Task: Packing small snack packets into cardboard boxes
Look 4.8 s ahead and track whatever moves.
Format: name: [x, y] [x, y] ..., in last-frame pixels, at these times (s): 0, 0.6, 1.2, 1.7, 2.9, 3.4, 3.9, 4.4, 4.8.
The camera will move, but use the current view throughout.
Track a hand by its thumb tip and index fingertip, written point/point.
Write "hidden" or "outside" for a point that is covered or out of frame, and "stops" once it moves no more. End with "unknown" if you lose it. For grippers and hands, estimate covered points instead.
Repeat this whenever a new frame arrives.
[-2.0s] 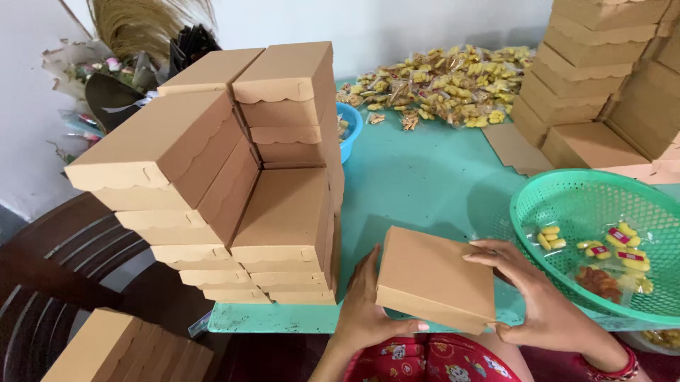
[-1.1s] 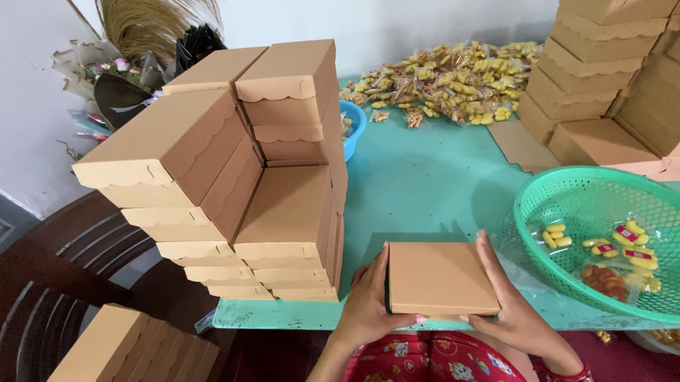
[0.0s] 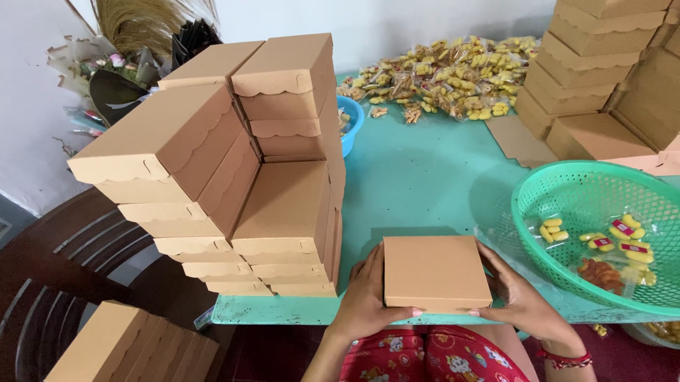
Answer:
left hand: [422, 312]/[389, 240] [422, 311]/[389, 242] [421, 311]/[386, 241] [417, 307]/[384, 239] [409, 301]/[378, 240] [411, 300]/[381, 241] [411, 299]/[366, 239] [401, 298]/[377, 275] [406, 298]/[383, 271]
right hand: [468, 309]/[473, 240] [472, 305]/[472, 241] [474, 304]/[474, 240] [473, 308]/[474, 243] [471, 303]/[473, 238] [470, 304]/[475, 235] [473, 304]/[479, 260] [473, 302]/[480, 271] [478, 303]/[477, 262]

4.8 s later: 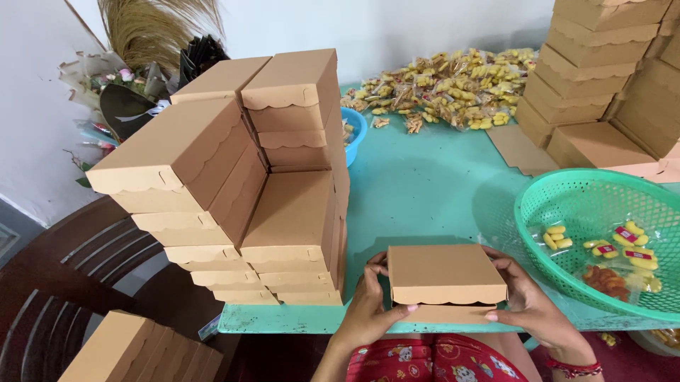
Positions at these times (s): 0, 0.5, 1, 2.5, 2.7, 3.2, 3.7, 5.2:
brown cardboard box with scalloped lid: [444, 282] [442, 283] [440, 272] [439, 274] [440, 276] [437, 269] stops
left hand: [413, 306]/[389, 279] [412, 304]/[390, 272] [414, 306]/[384, 257] [416, 312]/[385, 257] [420, 313]/[386, 255] [424, 322]/[384, 249] [411, 305]/[395, 251] [426, 322]/[393, 250]
right hand: [485, 311]/[483, 270] [501, 298]/[488, 264] [501, 294]/[485, 255] [493, 242]/[477, 222] [490, 244]/[477, 223] [487, 276]/[494, 242] [371, 298]/[393, 289] [410, 332]/[399, 290]

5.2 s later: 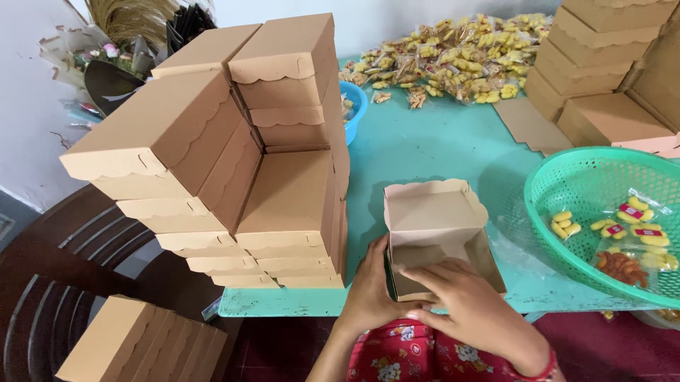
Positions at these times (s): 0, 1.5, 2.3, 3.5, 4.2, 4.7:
yellow snack packet with red label: [564, 225] [562, 223] hidden [582, 183] [448, 236] [419, 267]
right hand: [412, 314]/[400, 272] [554, 242]/[537, 212] [570, 226]/[561, 221] [605, 165]/[596, 164] [457, 219]/[449, 219] [423, 247]/[415, 245]

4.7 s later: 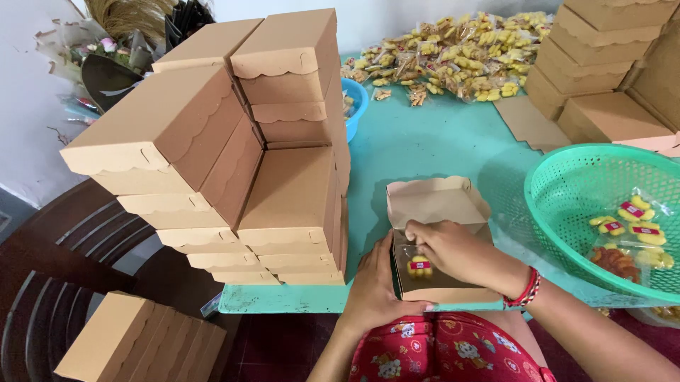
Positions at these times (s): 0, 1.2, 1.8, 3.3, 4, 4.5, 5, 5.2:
right hand: [423, 245]/[416, 243] [423, 277]/[412, 252] [421, 269]/[410, 263] [420, 272]/[410, 266] [425, 270]/[415, 266] [424, 266]/[419, 269] stops

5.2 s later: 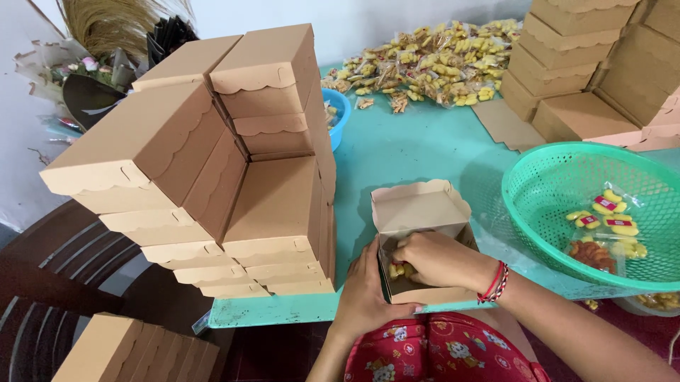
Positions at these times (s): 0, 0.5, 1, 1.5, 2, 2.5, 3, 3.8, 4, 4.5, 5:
orange snack packet: [592, 256] [592, 256] [592, 256] [592, 256] [592, 256] [592, 256] [592, 256] [592, 256] [592, 256] [589, 248] [610, 207]
right hand: [410, 269]/[406, 272] [411, 271]/[405, 273] [409, 273]/[405, 273] [405, 271]/[403, 275] [406, 269]/[403, 272] [407, 270]/[400, 267] [418, 245]/[413, 237] [604, 246]/[600, 243] [609, 271]/[586, 237] [607, 261]/[605, 242] [607, 219]/[623, 208]

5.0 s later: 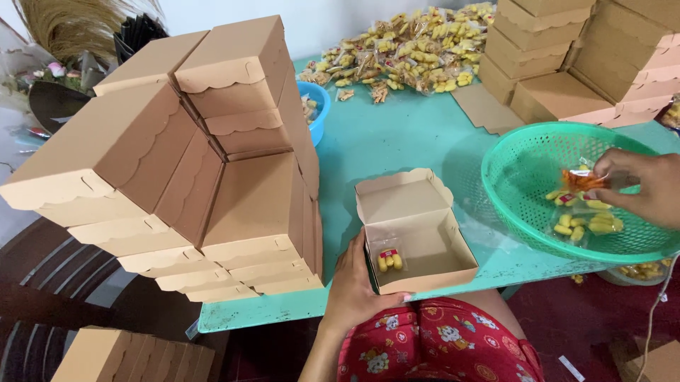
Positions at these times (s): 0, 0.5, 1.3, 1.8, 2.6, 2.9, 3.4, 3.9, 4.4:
orange snack packet: [584, 180] [569, 175] [566, 180] [519, 211] [417, 249] [404, 257] [405, 247] stops
right hand: [586, 194]/[600, 182] [584, 183]/[584, 176] [587, 178]/[605, 164] [548, 218]/[547, 210] [421, 232]/[434, 242] [405, 236]/[415, 246] [420, 258]/[410, 240] [421, 261]/[403, 231] [413, 259]/[419, 246]

